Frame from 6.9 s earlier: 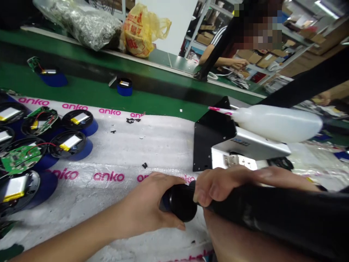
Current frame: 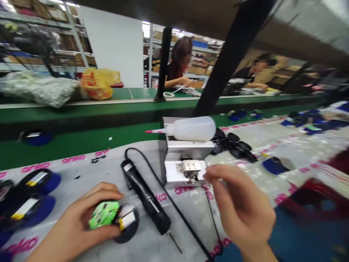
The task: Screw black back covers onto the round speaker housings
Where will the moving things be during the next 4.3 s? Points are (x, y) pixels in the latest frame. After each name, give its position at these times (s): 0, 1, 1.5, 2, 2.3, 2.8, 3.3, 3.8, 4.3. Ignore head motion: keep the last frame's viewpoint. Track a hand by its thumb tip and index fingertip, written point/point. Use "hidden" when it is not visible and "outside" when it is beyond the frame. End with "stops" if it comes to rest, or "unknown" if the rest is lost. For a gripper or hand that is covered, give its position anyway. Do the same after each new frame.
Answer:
round green circuit board: hidden (126, 200) (127, 201) (125, 207) (123, 208) (116, 214) (119, 211) (122, 207) (132, 209)
right hand: (208, 179)/(205, 170) (139, 198)/(123, 200) (130, 212)/(124, 198) (128, 216)/(123, 204) (128, 218)/(124, 205) (124, 229)/(118, 215) (125, 224)/(120, 210) (129, 218)/(123, 205) (137, 214)/(126, 196)

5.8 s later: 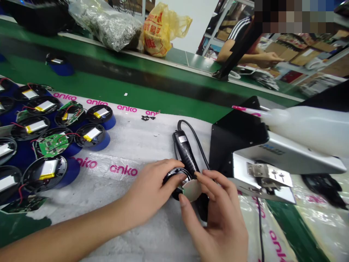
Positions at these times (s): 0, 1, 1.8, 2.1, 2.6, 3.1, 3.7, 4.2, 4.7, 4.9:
round black back cover: hidden hidden hidden hidden hidden hidden hidden (341, 166) outside (240, 246)
round green circuit board: (191, 190) (193, 196) (178, 186) (178, 185) (182, 186) (181, 186) (180, 183) (181, 185) stops
left hand: (183, 173)/(188, 169) (186, 175)/(186, 173) (177, 191)/(186, 170) (178, 184)/(185, 169) (176, 182)/(186, 168) (181, 179)/(185, 169) (184, 182)/(181, 171) unknown
right hand: (188, 195)/(196, 174) (192, 205)/(196, 183) (184, 193)/(174, 182) (183, 195)/(174, 182) (186, 198)/(174, 182) (187, 192)/(185, 170) (185, 191)/(182, 175) (328, 173)/(329, 168) outside outside

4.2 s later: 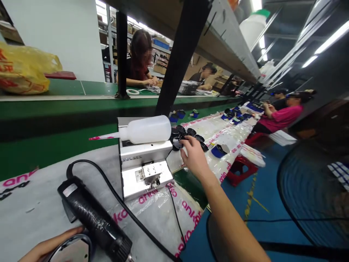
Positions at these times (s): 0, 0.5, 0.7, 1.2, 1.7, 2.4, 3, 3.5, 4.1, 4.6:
black electric screwdriver: (97, 220) (97, 220) (97, 220) (97, 220) (97, 220) (97, 220) (97, 220) (97, 220) (193, 184) (208, 183)
round black back cover: (183, 140) (185, 180) outside outside outside outside outside outside outside outside
right hand: (181, 147)/(182, 143) (186, 190)/(186, 193) outside outside/(76, 246) outside/(78, 245) outside outside outside/(54, 259) outside/(131, 193) unknown

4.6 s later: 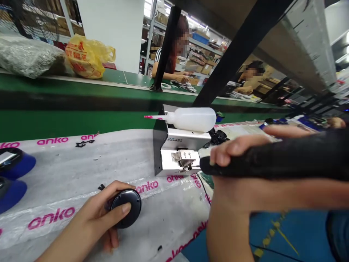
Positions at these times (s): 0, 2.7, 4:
black electric screwdriver: (278, 159) hidden (239, 154)
round blue speaker housing: (125, 207) (141, 214) (142, 212)
round black back cover: (127, 207) (144, 213) (146, 212)
left hand: (136, 199)/(133, 192) (151, 244)/(150, 193) (145, 236)/(149, 196)

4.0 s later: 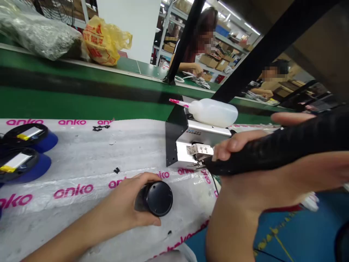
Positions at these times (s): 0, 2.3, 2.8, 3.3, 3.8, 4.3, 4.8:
black electric screwdriver: (281, 148) hidden hidden (136, 162) (135, 162) (138, 151) (138, 151)
round blue speaker housing: (155, 198) (9, 102) (32, 106) (9, 103) stops
round black back cover: (159, 198) outside (28, 97) (4, 97) stops
round blue speaker housing: (31, 138) (31, 138) (31, 138) (65, 130) (127, 190) stops
round green circuit board: hidden hidden hidden hidden (98, 204) (114, 185) (124, 170)
left hand: (159, 219)/(162, 184) (14, 101)/outside (29, 102)/(22, 97) (80, 136)/(80, 122) (97, 144)/(98, 139) (108, 139)/(106, 135) (107, 146)/(107, 148)

